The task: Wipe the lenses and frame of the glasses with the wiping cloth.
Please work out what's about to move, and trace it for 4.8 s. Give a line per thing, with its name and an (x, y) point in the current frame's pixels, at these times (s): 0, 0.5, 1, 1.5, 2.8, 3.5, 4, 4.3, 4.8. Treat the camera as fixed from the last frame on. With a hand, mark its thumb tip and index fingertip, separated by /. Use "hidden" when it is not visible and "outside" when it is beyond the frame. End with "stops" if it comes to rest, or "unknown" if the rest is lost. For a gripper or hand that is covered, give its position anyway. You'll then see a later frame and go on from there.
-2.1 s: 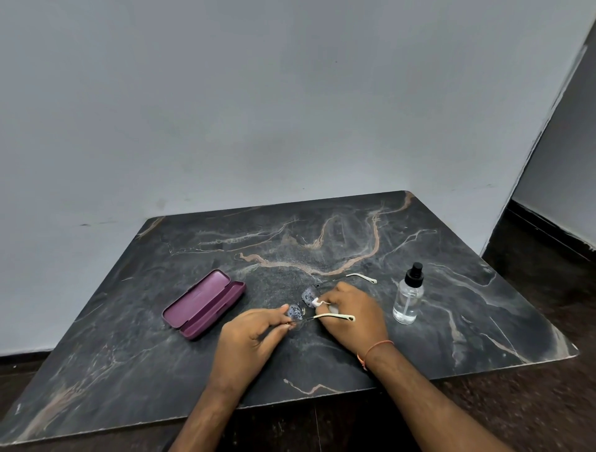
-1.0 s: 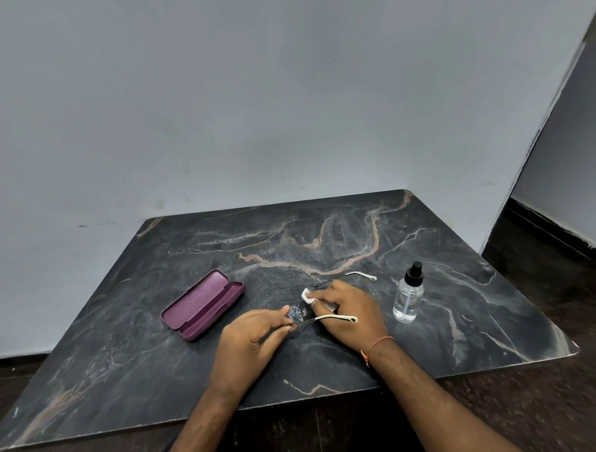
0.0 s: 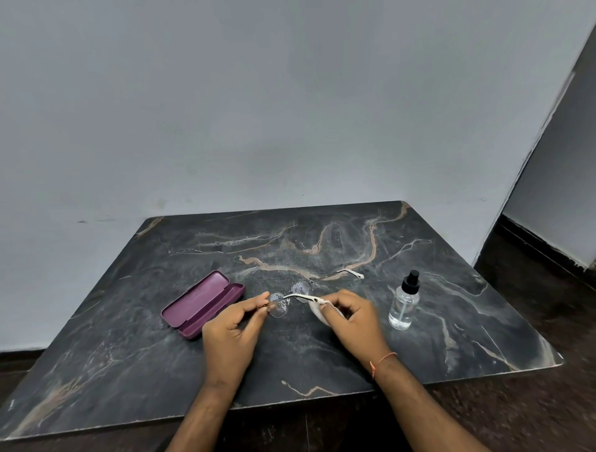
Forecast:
thin metal-framed glasses: (290, 297) (307, 287) (301, 277) (294, 280) (295, 305) (290, 310) (290, 311) (297, 304) (297, 305)
white wiping cloth: (318, 310) (320, 314) (338, 290) (334, 283) (318, 298) (311, 308) (306, 309) (292, 320) (285, 325)
left hand: (266, 307)/(265, 293) (269, 300)/(271, 296) (301, 304)/(307, 295) (300, 305)/(320, 296) (274, 309)/(282, 318) (277, 308)/(282, 315) (275, 307)/(283, 315) (274, 308)/(283, 312) (269, 306)/(278, 314)
right hand: (320, 303)/(316, 305) (321, 309)/(316, 304) (314, 290)/(327, 287) (304, 282)/(320, 278) (312, 302)/(307, 295) (300, 307)/(299, 295) (300, 309)/(297, 297) (290, 324)/(283, 312) (284, 328)/(277, 321)

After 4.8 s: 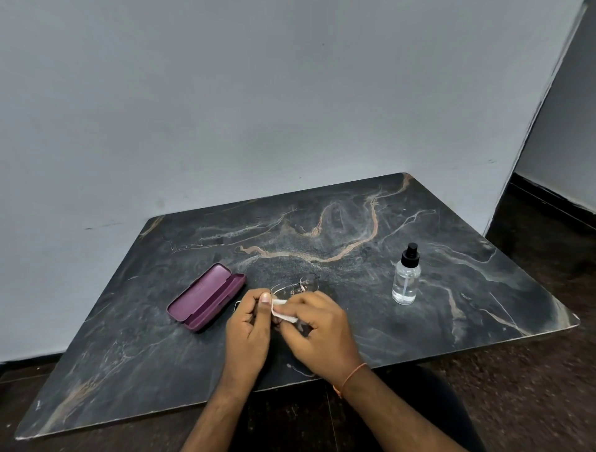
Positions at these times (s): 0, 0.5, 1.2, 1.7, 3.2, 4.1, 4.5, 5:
thin metal-framed glasses: (294, 290) (293, 291) (285, 300) (288, 298) (292, 301) (291, 298) (290, 299) (285, 299)
white wiping cloth: (284, 310) (285, 310) (299, 294) (310, 292) (318, 295) (315, 288) (314, 290) (306, 299)
left hand: (266, 293)/(276, 300) (266, 293)/(277, 305) (271, 295)/(282, 304) (264, 293)/(276, 304) (263, 294)/(272, 308) (262, 294)/(271, 310) (260, 293)/(272, 308) (257, 293)/(266, 310)
right hand: (283, 313)/(275, 307) (287, 313)/(280, 309) (297, 298)/(290, 284) (305, 293)/(300, 285) (313, 294)/(309, 291) (309, 285)/(307, 283) (308, 286)/(306, 283) (301, 302)/(296, 297)

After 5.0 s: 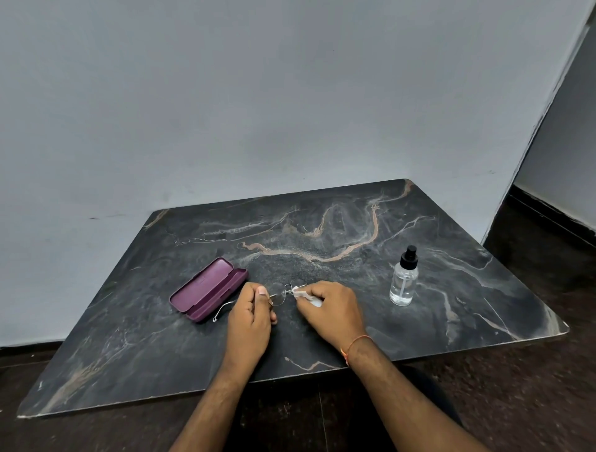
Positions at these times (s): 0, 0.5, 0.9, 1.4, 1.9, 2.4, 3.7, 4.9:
thin metal-framed glasses: (286, 294) (286, 296) (286, 294) (287, 294) (282, 304) (286, 304) (307, 280) (311, 273)
white wiping cloth: (306, 295) (304, 287) (308, 285) (306, 287) (291, 300) (299, 304) (299, 295) (299, 293)
left hand: (259, 288)/(267, 304) (258, 288)/(268, 304) (259, 289)/(268, 304) (259, 289)/(268, 304) (273, 291)/(279, 304) (279, 290)/(284, 302) (275, 295)/(276, 274) (278, 293)/(282, 284)
right hand: (302, 298)/(297, 294) (302, 289)/(296, 281) (305, 287)/(299, 280) (305, 289)/(298, 282) (293, 301)/(282, 291) (296, 303)/(288, 297) (295, 295)/(292, 283) (296, 298)/(296, 280)

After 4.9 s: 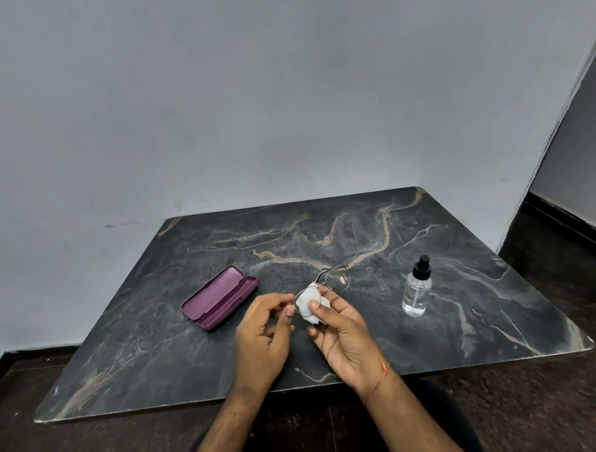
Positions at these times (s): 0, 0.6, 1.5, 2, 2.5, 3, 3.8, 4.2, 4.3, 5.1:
thin metal-framed glasses: (322, 283) (311, 288) (307, 281) (309, 286) (308, 290) (308, 294) (314, 293) (309, 293) (309, 294) (312, 310)
white wiping cloth: (310, 303) (318, 316) (311, 298) (297, 310) (330, 288) (329, 291) (340, 309) (363, 313) (364, 320) (361, 334)
left hand: (288, 303)/(293, 294) (282, 302)/(284, 302) (283, 302)/(288, 305) (279, 304)/(286, 304) (280, 301)/(286, 306) (281, 303)/(288, 308) (279, 303)/(286, 306) (274, 304)/(280, 305) (273, 304)/(280, 305) (274, 314)/(281, 316)
right hand: (307, 308)/(306, 289) (309, 322)/(314, 307) (307, 301)/(302, 284) (295, 316)/(290, 301) (326, 288)/(323, 278) (326, 294)/(320, 285) (337, 309)/(332, 303) (365, 312)/(361, 299) (360, 320)/(358, 296) (352, 291)/(344, 294)

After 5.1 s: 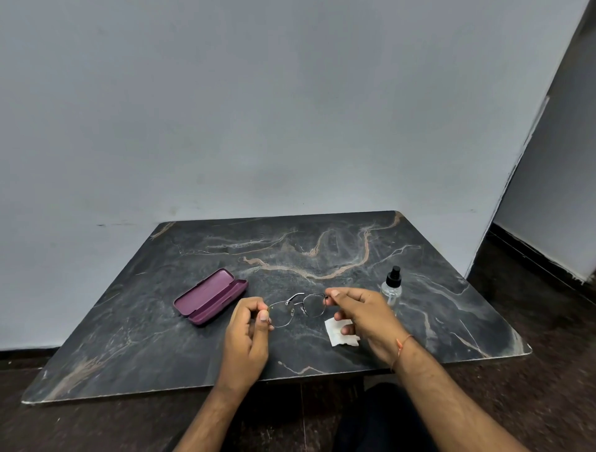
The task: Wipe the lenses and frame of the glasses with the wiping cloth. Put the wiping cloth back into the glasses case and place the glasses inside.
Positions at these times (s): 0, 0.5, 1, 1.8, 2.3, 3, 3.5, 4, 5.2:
thin metal-framed glasses: (297, 308) (295, 310) (292, 303) (292, 301) (295, 302) (297, 303) (285, 305) stops
white wiping cloth: (341, 333) (341, 333) (341, 333) (341, 333) (341, 333) (340, 330) (331, 318) (302, 303) (217, 296)
left hand: (264, 308)/(270, 310) (261, 308)/(267, 311) (258, 305)/(264, 302) (260, 303)/(267, 292) (266, 302)/(273, 297) (266, 300)/(274, 303) (291, 324)/(287, 303) (315, 321)/(297, 286) (187, 295)/(192, 296)
right hand: (333, 293)/(326, 296) (324, 303)/(320, 305) (324, 297)/(319, 296) (317, 291)/(314, 290) (320, 291)/(319, 292) (336, 341)/(335, 324) (339, 307)/(338, 311) (306, 295)/(301, 296) (248, 280)/(241, 279)

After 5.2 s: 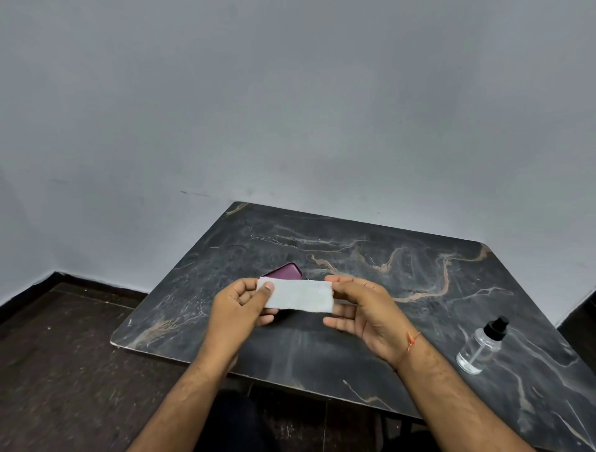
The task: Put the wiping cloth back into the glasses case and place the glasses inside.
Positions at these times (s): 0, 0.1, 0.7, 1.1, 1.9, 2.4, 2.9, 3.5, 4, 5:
thin metal-framed glasses: (357, 321) (357, 321) (357, 321) (357, 321) (357, 321) (357, 321) (357, 321) (357, 321) (363, 320) (313, 313)
white wiping cloth: (296, 294) (291, 293) (292, 292) (302, 269) (288, 286) (285, 292) (288, 297) (291, 295) (290, 297) (306, 322)
purple glasses case: (285, 274) (285, 274) (285, 274) (285, 274) (285, 274) (285, 274) (282, 289) (284, 288) (289, 289) (307, 309)
left hand: (267, 286)/(271, 287) (267, 284)/(271, 285) (304, 257)/(303, 256) (287, 238)/(286, 239) (258, 295)/(260, 311) (261, 299)/(260, 307) (266, 307)/(259, 300) (267, 300)/(258, 297) (276, 313)/(264, 298) (289, 340)/(271, 282)
right hand: (331, 287)/(323, 284) (314, 287)/(313, 282) (291, 289)/(281, 275) (305, 285)/(298, 279) (308, 271)/(313, 277) (303, 280)/(312, 283) (313, 294)/(314, 284) (327, 275)/(330, 278) (368, 320)/(365, 314) (326, 304)/(325, 304)

